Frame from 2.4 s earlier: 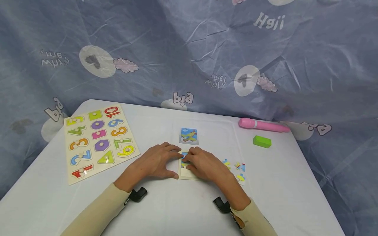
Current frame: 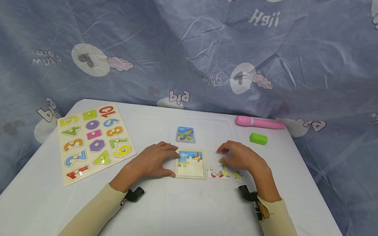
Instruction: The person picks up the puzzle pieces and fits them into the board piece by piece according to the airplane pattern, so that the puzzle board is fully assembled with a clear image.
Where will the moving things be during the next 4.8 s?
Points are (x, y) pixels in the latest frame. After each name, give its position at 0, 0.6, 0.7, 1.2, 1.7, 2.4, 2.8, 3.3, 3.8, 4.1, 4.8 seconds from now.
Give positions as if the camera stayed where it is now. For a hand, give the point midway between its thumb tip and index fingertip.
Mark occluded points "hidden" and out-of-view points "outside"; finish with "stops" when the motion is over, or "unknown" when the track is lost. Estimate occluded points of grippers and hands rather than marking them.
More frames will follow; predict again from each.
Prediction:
yellow and blue jigsaw piece: (226, 160) (225, 161) (225, 161) (224, 162) (222, 161) (221, 160) (218, 160) (214, 161) (208, 161) (204, 162) (198, 163)
right hand: (225, 157) (226, 163) (226, 163) (225, 164) (224, 163) (223, 163) (220, 164) (216, 164) (211, 165) (207, 165) (200, 165)

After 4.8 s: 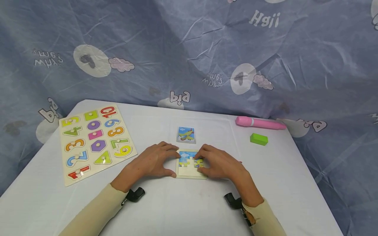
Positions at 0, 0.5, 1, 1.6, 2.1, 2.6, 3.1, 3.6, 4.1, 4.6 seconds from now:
yellow and blue jigsaw piece: (199, 163) (196, 164) (193, 163) stops

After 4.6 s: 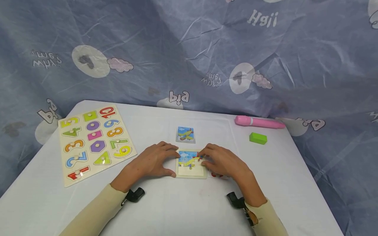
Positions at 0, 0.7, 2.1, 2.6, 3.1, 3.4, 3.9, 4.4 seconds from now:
right hand: (205, 161) (209, 162) (227, 163) (232, 164) (239, 164) stops

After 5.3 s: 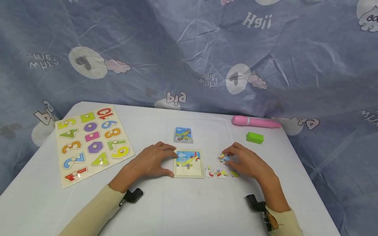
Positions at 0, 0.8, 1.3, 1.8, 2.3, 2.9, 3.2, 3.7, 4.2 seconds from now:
light blue jigsaw piece with yellow tab: (224, 158) (213, 156) (206, 157) (201, 160) (198, 162) stops
right hand: (229, 160) (219, 158) (210, 159) (205, 162) (202, 164) stops

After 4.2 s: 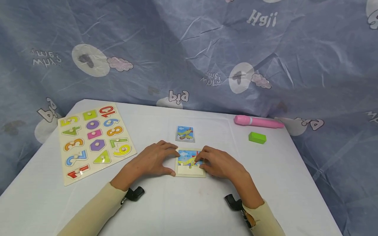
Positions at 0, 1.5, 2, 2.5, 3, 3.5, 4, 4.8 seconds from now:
white jigsaw piece with red mark: (212, 172) (212, 172) (212, 171) (212, 172) (212, 172) (212, 171) (208, 170) (198, 169)
right hand: (203, 166) (213, 172) (214, 173) (215, 174) (215, 174) (215, 173) (211, 172) (201, 171)

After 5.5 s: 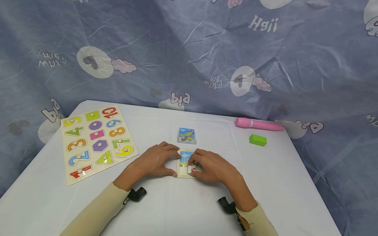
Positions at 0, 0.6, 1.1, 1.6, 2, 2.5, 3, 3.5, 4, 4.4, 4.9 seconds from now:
white jigsaw piece with red mark: (192, 169) (188, 170) (185, 170) stops
right hand: (194, 170) (190, 172) (188, 171) (187, 171) (187, 171) (188, 172) (193, 171) (199, 171) (207, 171) (212, 171) (218, 172)

